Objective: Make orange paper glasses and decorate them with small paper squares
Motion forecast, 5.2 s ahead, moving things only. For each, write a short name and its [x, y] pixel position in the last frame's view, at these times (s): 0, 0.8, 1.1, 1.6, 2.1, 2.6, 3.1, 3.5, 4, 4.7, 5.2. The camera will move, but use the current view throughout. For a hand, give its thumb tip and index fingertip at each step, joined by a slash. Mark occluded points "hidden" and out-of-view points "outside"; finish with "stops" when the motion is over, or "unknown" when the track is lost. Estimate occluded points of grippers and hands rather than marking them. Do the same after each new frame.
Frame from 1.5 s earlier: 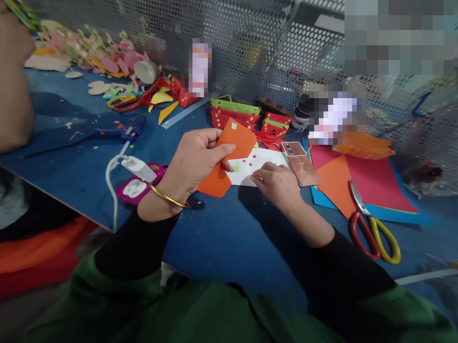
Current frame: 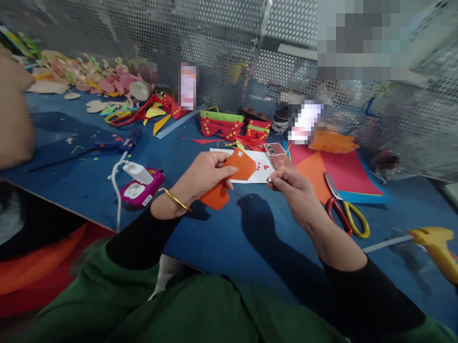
orange paper glasses cutout: [229, 177] [281, 213] [282, 217] [276, 229] [277, 230] [278, 228] [278, 224] [276, 229] stops
small white paper square: [270, 179] [307, 217] [304, 215] [295, 218] [294, 217] [295, 218] [303, 214] [299, 217] [301, 218] [296, 219] [296, 219]
left hand: [239, 170]/[239, 172] [292, 213]/[289, 201] [289, 214]/[283, 211] [299, 223]/[294, 224] [297, 220]/[292, 222] [299, 221]/[295, 222] [293, 219]/[282, 203] [293, 221]/[286, 201] [295, 224]/[291, 220] [294, 226]/[292, 222] [295, 226]/[293, 224]
right hand: [270, 176]/[268, 181] [310, 214]/[304, 217] [307, 212]/[300, 215] [303, 217]/[296, 217] [305, 216]/[299, 214] [302, 217]/[300, 221] [311, 216]/[308, 219] [306, 217]/[304, 223] [307, 218]/[306, 222] [303, 220]/[301, 225] [301, 220]/[301, 225]

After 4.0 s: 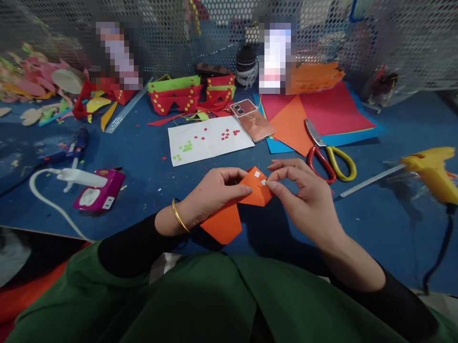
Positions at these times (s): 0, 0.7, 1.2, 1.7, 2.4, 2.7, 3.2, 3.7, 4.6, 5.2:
orange paper glasses cutout: [238, 203] [237, 204] [238, 205] [238, 202] [244, 191] [244, 193] [243, 194] stops
left hand: [256, 191]/[255, 187] [255, 193]/[256, 189] [256, 193]/[256, 191] [256, 190]/[255, 186] [265, 179]/[263, 175] [264, 178]/[260, 177] [264, 180]/[258, 179] [262, 182]/[255, 182] [262, 182]/[252, 183] [266, 180]/[255, 184]
right hand: [271, 180]/[270, 185] [267, 184]/[265, 190] [266, 184]/[266, 189] [272, 178]/[273, 177] [274, 180]/[280, 160] [271, 183]/[276, 162] [272, 183]/[277, 162] [269, 185]/[273, 165] stops

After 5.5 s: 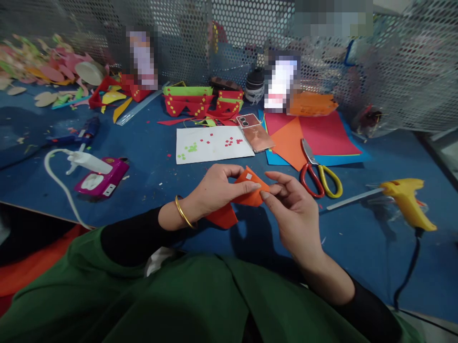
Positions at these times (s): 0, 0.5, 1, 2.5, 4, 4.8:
left hand: [259, 184]/[250, 189] [260, 174]/[249, 187] [260, 188]/[257, 188] [257, 194]/[259, 198] [262, 188]/[254, 194] [257, 180]/[246, 192]

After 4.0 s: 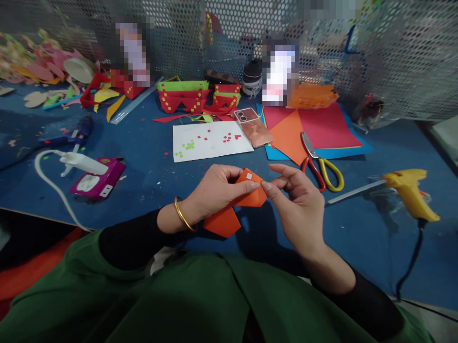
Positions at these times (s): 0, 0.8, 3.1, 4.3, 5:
orange paper glasses cutout: [237, 201] [234, 201] [226, 177] [224, 172] [224, 172]
yellow hot glue gun: [409, 187] [409, 187] [436, 179] [280, 198] [278, 199]
small white paper square: hidden [251, 186] [241, 157] [237, 154] [237, 155]
left hand: [261, 184]/[254, 190] [257, 175]/[246, 188] [237, 176]/[238, 176] [235, 171]/[237, 171] [233, 171]/[239, 169]
right hand: [265, 183]/[270, 167] [266, 183]/[270, 169] [379, 188]/[379, 182] [261, 199]/[263, 203] [260, 199]/[267, 207]

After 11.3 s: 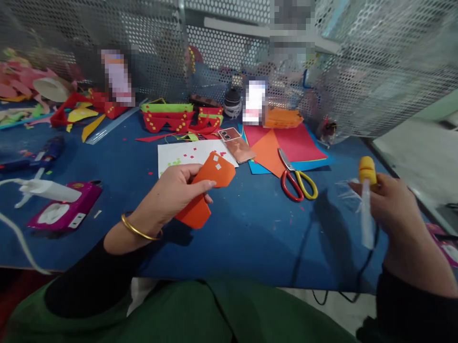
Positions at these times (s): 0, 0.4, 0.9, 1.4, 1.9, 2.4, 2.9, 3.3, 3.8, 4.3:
orange paper glasses cutout: [205, 188] [189, 177] [178, 176] [216, 192] [135, 156] [138, 157] [141, 159] [143, 159] [149, 164] [191, 187]
yellow hot glue gun: [368, 175] [364, 183] [362, 184] [359, 185] [356, 187] stops
small white paper square: [218, 167] [200, 154] [185, 152] [224, 172] [131, 129] [135, 132] [139, 134] [141, 135] [150, 139] [203, 166]
small white paper square: hidden hidden hidden hidden hidden hidden hidden hidden [200, 157] [232, 184]
left hand: [220, 183]/[217, 184] [204, 172]/[202, 168] [190, 170]/[190, 168] [222, 192]/[221, 192] [141, 146]/[144, 143] [144, 147]/[149, 146] [151, 149]/[151, 147] [152, 149]/[154, 148] [157, 154]/[160, 153] [203, 183]/[204, 183]
right hand: [348, 178]/[358, 188] [358, 191]/[362, 198] unknown

